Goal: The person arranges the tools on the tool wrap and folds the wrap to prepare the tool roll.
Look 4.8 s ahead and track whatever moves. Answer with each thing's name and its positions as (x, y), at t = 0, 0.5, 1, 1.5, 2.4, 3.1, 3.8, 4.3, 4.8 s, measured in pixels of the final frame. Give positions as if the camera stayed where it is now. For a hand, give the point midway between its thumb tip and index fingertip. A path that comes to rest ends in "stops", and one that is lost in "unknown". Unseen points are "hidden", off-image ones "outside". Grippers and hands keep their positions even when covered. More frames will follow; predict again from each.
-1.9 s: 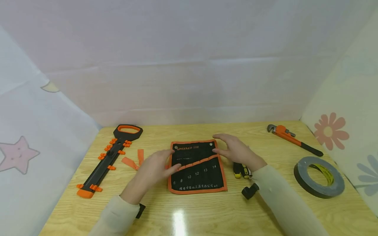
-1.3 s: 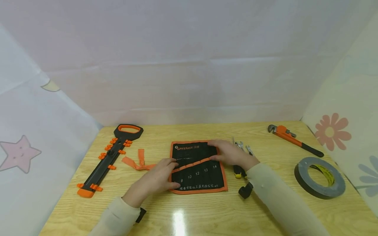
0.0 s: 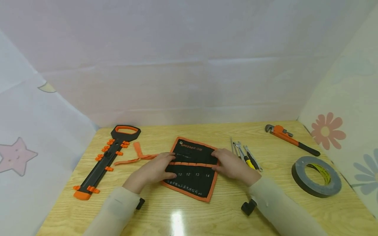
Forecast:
left hand: (171, 166) (172, 163) (170, 163) (168, 177) (171, 169) (175, 163) (179, 160) (176, 169) (175, 177)
right hand: (207, 161) (206, 166) (203, 158) (199, 157) (206, 166) (208, 175) (209, 180) (223, 164) (229, 165)

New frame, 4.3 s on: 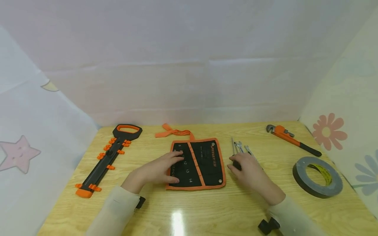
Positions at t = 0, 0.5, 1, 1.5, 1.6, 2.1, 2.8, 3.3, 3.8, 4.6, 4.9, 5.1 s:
long black and yellow screwdriver: (235, 161) (235, 161) (234, 160) (229, 156) (229, 156) (237, 154) (236, 172) (233, 175) (224, 176) (215, 177) (209, 179) (209, 179)
left hand: (177, 169) (176, 177) unknown
right hand: (224, 164) (230, 165) (229, 165) (227, 166) (228, 166) (239, 163) (241, 172) (237, 173) (228, 174) (214, 178) (211, 178) (211, 178)

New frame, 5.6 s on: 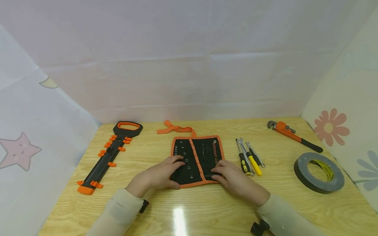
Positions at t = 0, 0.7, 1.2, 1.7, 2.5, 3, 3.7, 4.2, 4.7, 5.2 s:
short black and yellow screwdriver: (242, 157) (242, 157) (242, 157) (242, 157) (236, 152) (227, 160) (222, 163) (213, 165) (209, 165) (207, 165)
right hand: (206, 175) (234, 163) (239, 167) (239, 168) (239, 159) (233, 160) (225, 163) (216, 165) (210, 166) (209, 164)

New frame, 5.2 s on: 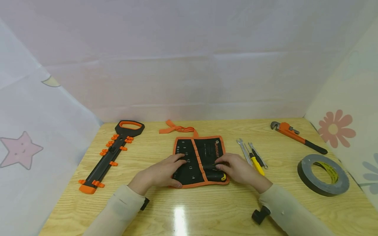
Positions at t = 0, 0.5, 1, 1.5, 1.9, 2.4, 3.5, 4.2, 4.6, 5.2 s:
right hand: (211, 165) (210, 165) (210, 165) (207, 165) (207, 164) (206, 165) (241, 160) stops

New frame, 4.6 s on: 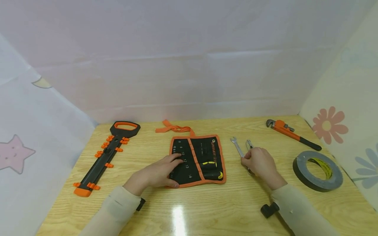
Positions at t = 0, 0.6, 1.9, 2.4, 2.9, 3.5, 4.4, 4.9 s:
silver combination wrench: (241, 153) (239, 153) (217, 157) (215, 156) (214, 155) (211, 157) (208, 157) (206, 158)
right hand: (239, 162) (237, 160) (221, 157) (217, 157) (216, 155) (213, 156) (210, 155) (214, 158)

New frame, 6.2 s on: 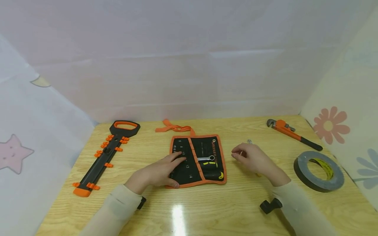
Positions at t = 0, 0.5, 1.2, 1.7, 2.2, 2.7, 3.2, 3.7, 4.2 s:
yellow-handled screwdriver: (250, 155) (250, 155) (252, 160) (246, 155) (235, 149) (222, 150) (214, 151) (207, 151) (202, 151)
right hand: (227, 155) (244, 160) (249, 169) (246, 164) (235, 155) (223, 152) (216, 152) (209, 152) (205, 152)

